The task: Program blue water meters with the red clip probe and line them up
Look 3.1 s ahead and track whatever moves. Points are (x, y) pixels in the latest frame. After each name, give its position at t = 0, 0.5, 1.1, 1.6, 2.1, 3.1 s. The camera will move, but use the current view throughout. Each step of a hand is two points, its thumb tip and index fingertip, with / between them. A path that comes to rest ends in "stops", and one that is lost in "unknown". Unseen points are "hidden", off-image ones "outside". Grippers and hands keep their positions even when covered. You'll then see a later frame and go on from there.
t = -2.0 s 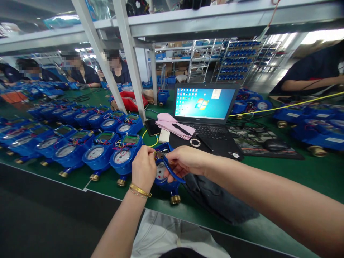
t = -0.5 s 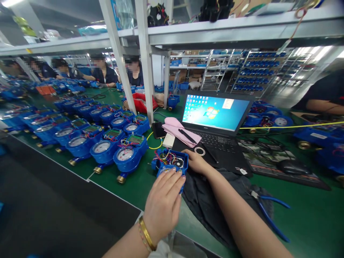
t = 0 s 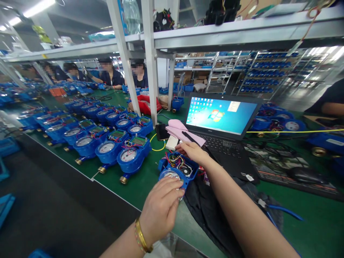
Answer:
blue water meter: (178, 172) (175, 181) (177, 180) (172, 178) (176, 178) (181, 181)
left hand: (177, 198)/(187, 195) (156, 192)/(167, 196) (174, 191)/(179, 188) (186, 176)/(183, 167) (178, 179)/(176, 172) (182, 184)/(178, 162)
right hand: (178, 144)/(175, 150) (173, 153)/(174, 158) (189, 156)/(197, 145) (187, 158)/(196, 152) (181, 168)/(194, 159) (188, 190)/(193, 176)

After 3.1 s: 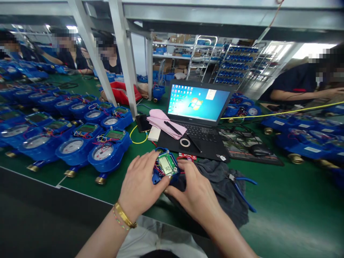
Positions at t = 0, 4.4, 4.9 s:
blue water meter: (164, 172) hidden (140, 172)
red clip probe: hidden (165, 148) (173, 151)
right hand: (171, 180)/(176, 166) (161, 152)/(165, 153) (169, 152)/(169, 156)

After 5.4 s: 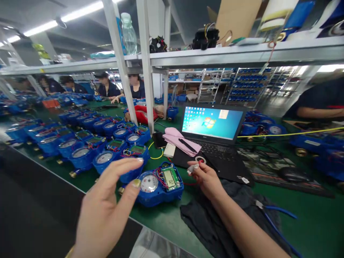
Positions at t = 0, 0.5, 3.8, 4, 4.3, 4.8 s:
red clip probe: (195, 168) (182, 162) hidden (172, 174) (175, 183) (175, 187)
left hand: (141, 182)/(145, 171) (173, 171)/(171, 182) unknown
right hand: (193, 166)/(188, 165) (177, 169)/(173, 164) unknown

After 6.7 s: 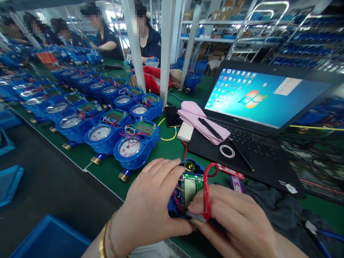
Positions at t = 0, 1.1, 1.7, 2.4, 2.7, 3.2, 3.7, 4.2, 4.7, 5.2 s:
red clip probe: (202, 216) (202, 199) (203, 205) (202, 210) (200, 205) (201, 209) (201, 212) (202, 201) (202, 201) (202, 204)
right hand: (198, 213)/(192, 214) (196, 202)/(193, 203) (198, 206)/(194, 208) (201, 212)/(194, 216) (199, 205)/(191, 208) (200, 210)/(192, 211) (197, 212)/(195, 222) (200, 204)/(193, 205) (198, 202)/(191, 202) (200, 204)/(191, 205)

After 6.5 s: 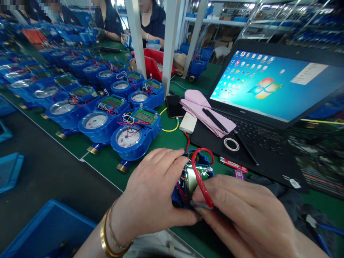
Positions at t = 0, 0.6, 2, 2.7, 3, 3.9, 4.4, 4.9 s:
red clip probe: (205, 204) (206, 200) (206, 204) (207, 203) (206, 207) (206, 200) (206, 198) (208, 194)
right hand: (203, 204)/(194, 209) (205, 200)/(197, 207) (203, 203)/(197, 211) (205, 200)/(201, 211) (203, 203)/(200, 214) (206, 201)/(200, 210) (206, 200)/(194, 203) (205, 197)/(196, 200)

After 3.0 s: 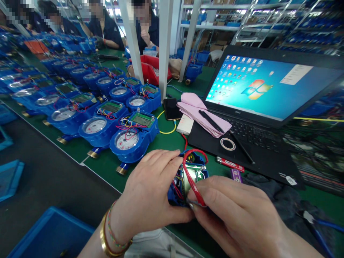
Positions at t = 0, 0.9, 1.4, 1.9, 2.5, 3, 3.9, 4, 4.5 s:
red clip probe: (200, 204) (200, 197) (200, 195) (202, 191) (201, 195) (201, 202) (198, 207) stops
right hand: (197, 200)/(195, 210) (200, 198)/(195, 206) (200, 197)/(189, 200) (200, 195)/(191, 197) (202, 196)/(188, 197) (202, 198)/(189, 202) (201, 200)/(187, 205) stops

